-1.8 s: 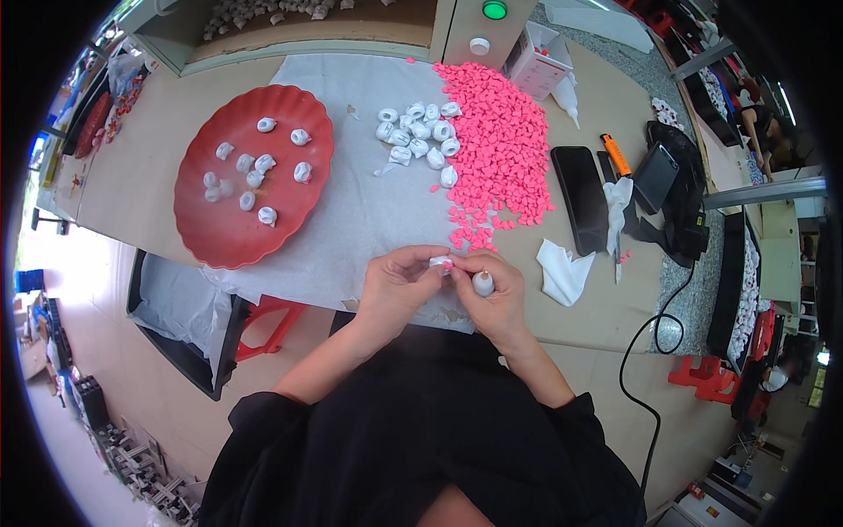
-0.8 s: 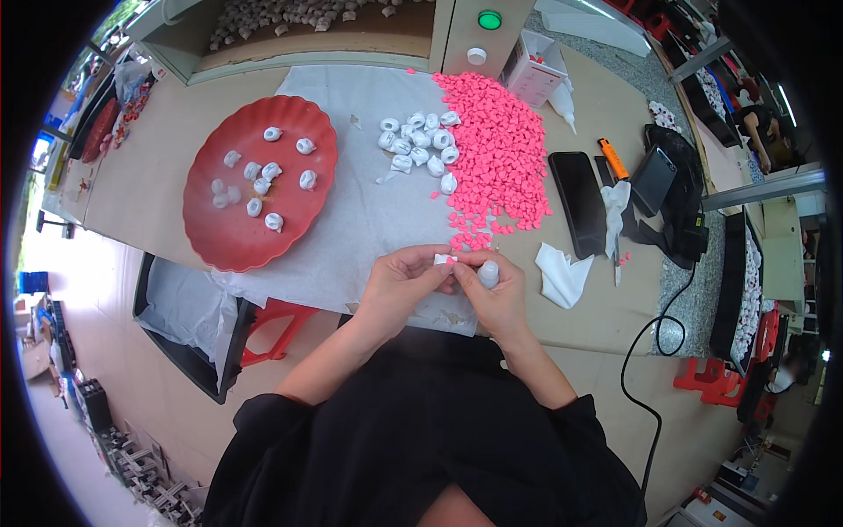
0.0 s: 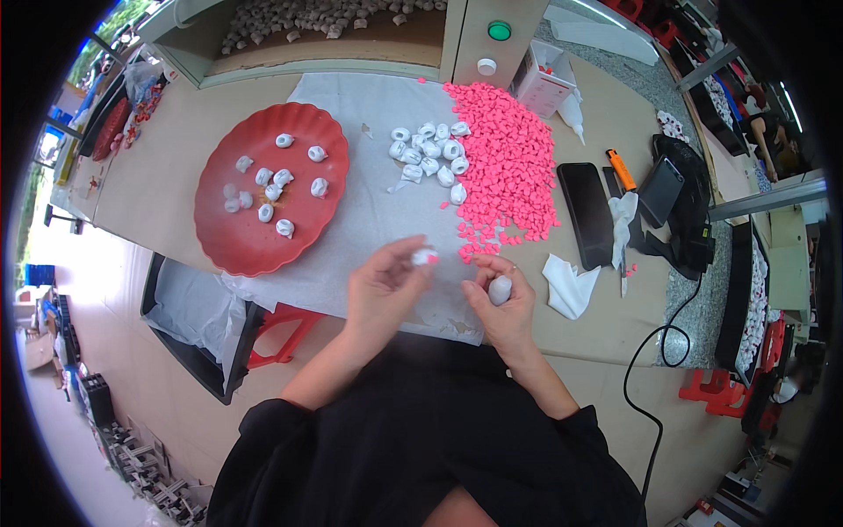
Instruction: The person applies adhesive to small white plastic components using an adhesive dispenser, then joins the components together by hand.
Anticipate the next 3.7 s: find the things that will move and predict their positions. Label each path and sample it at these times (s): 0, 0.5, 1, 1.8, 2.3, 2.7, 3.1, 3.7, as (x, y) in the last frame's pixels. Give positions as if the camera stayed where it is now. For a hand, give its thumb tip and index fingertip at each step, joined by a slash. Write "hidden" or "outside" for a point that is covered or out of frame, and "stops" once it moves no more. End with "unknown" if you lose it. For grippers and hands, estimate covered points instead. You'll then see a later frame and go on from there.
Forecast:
translucent adhesive squeeze bottle: (499, 289) (498, 275) (548, 262) (521, 286) (517, 290) (514, 290) stops
small white plastic component: (424, 257) (280, 210) stops
small white plastic component: (411, 173) (413, 167) (437, 224) (446, 268) stops
left hand: (420, 266)/(418, 243) (417, 178)/(414, 160) (440, 238)/(441, 210) (455, 283)/(443, 259) stops
right hand: (474, 285)/(479, 269) (501, 277)/(503, 255) (556, 267)/(555, 249) (516, 290)/(528, 271) (508, 297)/(524, 279) (503, 296)/(521, 280) (497, 297)/(516, 279) (491, 302)/(518, 283)

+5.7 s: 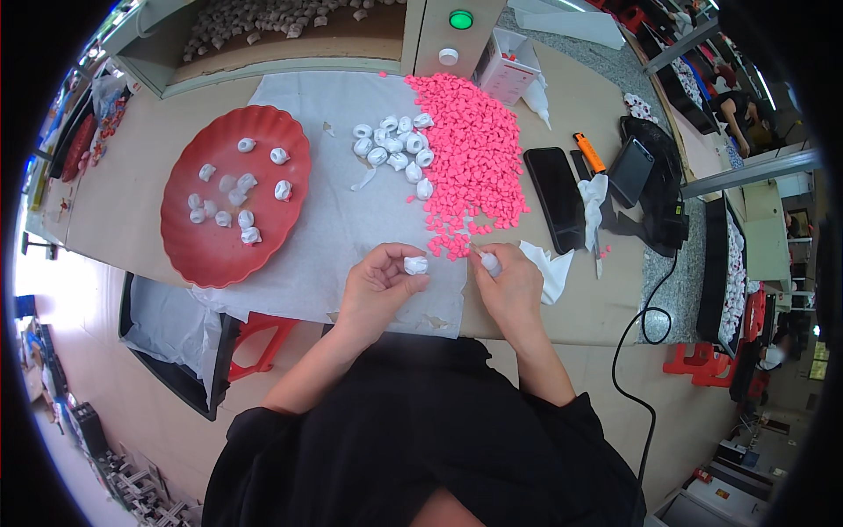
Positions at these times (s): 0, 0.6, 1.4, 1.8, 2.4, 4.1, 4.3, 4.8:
translucent adhesive squeeze bottle: (490, 263) (482, 274) (477, 272) (471, 281) (467, 290) (476, 281) (470, 269) (514, 248)
small white plastic component: (415, 265) (429, 272) (429, 279) (424, 270) (424, 274) (347, 236) (313, 212) (231, 153)
tiny pink plastic piece: hidden (439, 280) (436, 273) (435, 269) (432, 275) (358, 235) hidden hidden
left hand: (426, 280)/(422, 254) (428, 285)/(436, 261) (428, 293)/(437, 272) (428, 282)/(435, 262) (425, 283)/(434, 265) (350, 251)/(343, 226) (320, 212)/(310, 189) (425, 211)/(423, 200)
right hand: (479, 262)/(487, 256) (447, 282)/(452, 265) (441, 287)/(446, 268) (439, 278)/(439, 265) (440, 286)/(439, 272) (447, 280)/(454, 261) (467, 273)/(472, 256) (518, 250)/(521, 228)

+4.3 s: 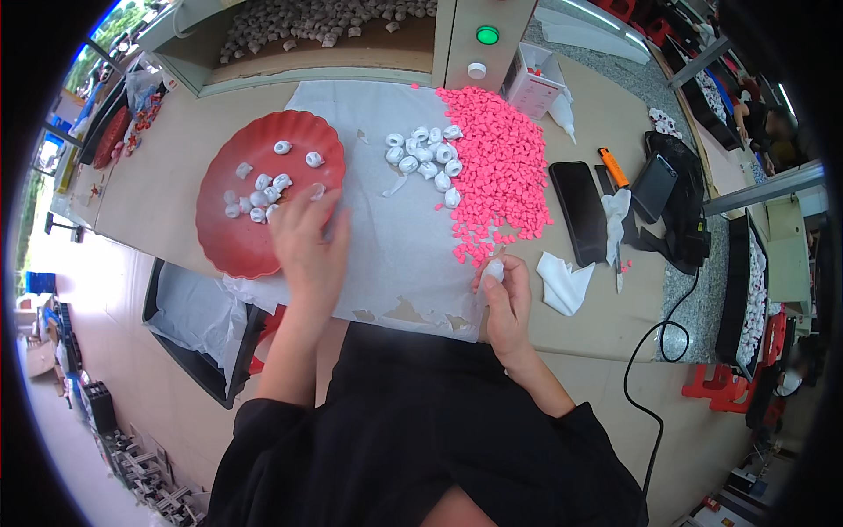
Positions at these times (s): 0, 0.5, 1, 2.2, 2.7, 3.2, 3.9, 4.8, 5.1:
translucent adhesive squeeze bottle: (493, 277) (536, 258) (514, 275) (500, 284) (500, 285) (500, 286) (503, 284) (555, 262) (554, 269)
small white plastic component: (343, 214) (267, 155) stops
small white plastic component: (452, 198) (450, 207) (439, 264) (439, 266) (439, 266) (438, 265) (437, 266) (461, 307) (451, 262)
left hand: (350, 215)/(341, 192) (451, 219)/(449, 209) (445, 279)/(443, 255) (444, 282)/(440, 258) (446, 282)/(441, 258) (444, 282)/(440, 258) (442, 282)/(439, 258) (456, 310)/(459, 289) (457, 277)/(457, 257)
right hand: (489, 280)/(495, 264) (539, 260)/(543, 238) (507, 277)/(520, 260) (481, 289)/(503, 272) (481, 291)/(505, 275) (481, 290)/(506, 274) (486, 290)/(507, 273) (551, 264)/(559, 249) (546, 258)/(552, 242)

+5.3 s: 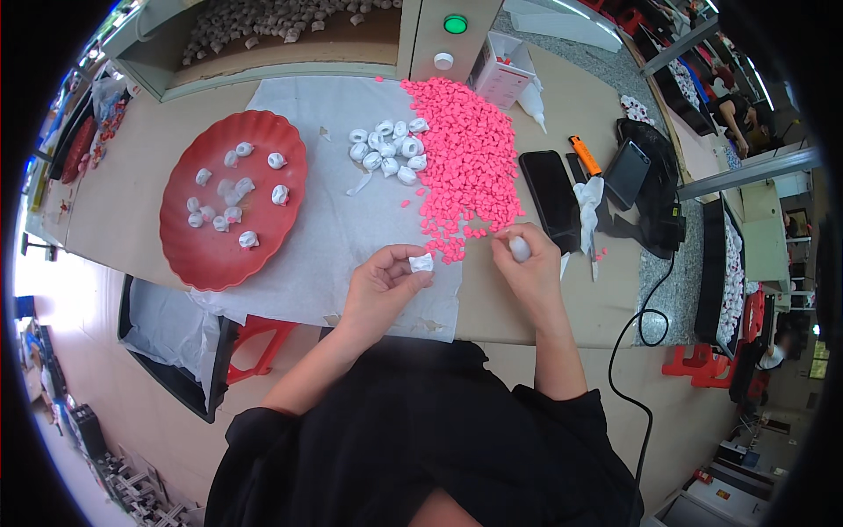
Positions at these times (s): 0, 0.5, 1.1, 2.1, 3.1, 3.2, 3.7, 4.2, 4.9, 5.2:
translucent adhesive squeeze bottle: (519, 248) (505, 240) (515, 246) (477, 273) (466, 284) (464, 286) (465, 288) (471, 283) (478, 281) (467, 263)
small white plastic component: (420, 263) (423, 266) (423, 267) (432, 276) (425, 268) (423, 270) (425, 270) (428, 269) (347, 231) (262, 184)
tiny pink plastic piece: hidden hidden (488, 239) (438, 280) (431, 270) (430, 272) (432, 273) (436, 267) (358, 232) (259, 180)
left hand: (429, 277)/(426, 255) (431, 280)/(429, 259) (430, 282)/(429, 259) (426, 288)/(436, 268) (422, 278)/(438, 259) (424, 278)/(438, 259) (428, 277)/(438, 260) (427, 270)/(439, 257) (345, 246)/(341, 223) (366, 191)/(367, 165)
right hand: (502, 246)/(505, 235) (493, 237)/(496, 229) (499, 245)/(505, 235) (444, 284)/(450, 270) (438, 281)/(439, 268) (439, 282)/(439, 269) (441, 282)/(440, 269) (442, 276)/(441, 267) (449, 282)/(457, 258) (460, 270)/(472, 248)

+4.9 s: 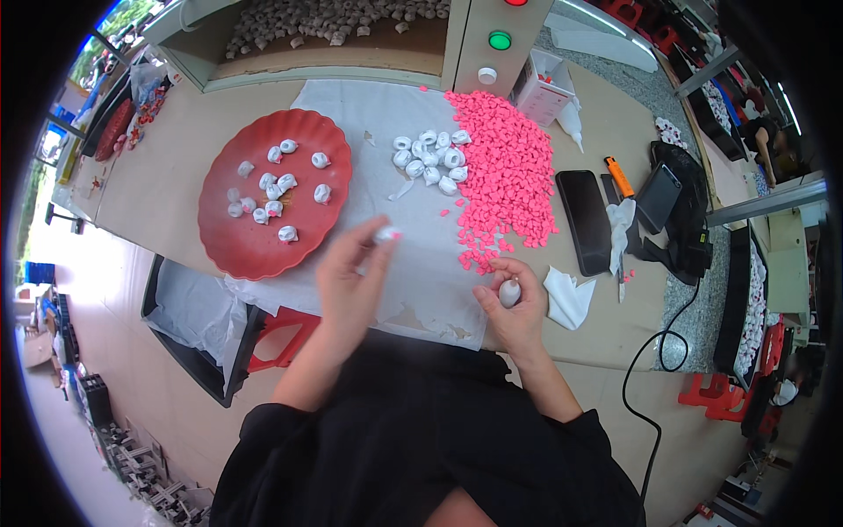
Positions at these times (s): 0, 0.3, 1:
translucent adhesive squeeze bottle: (508, 292) (499, 275) (532, 264)
small white plastic component: (386, 235) (305, 181) (305, 181)
small white plastic component: (432, 175) (432, 175) (430, 233)
tiny pink plastic piece: (396, 236) (302, 177) hidden
left hand: (383, 248)/(381, 226) (406, 197)/(409, 172) (433, 239)/(438, 225)
right hand: (480, 291)/(490, 269) (493, 281)/(505, 261) (538, 268)/(538, 251)

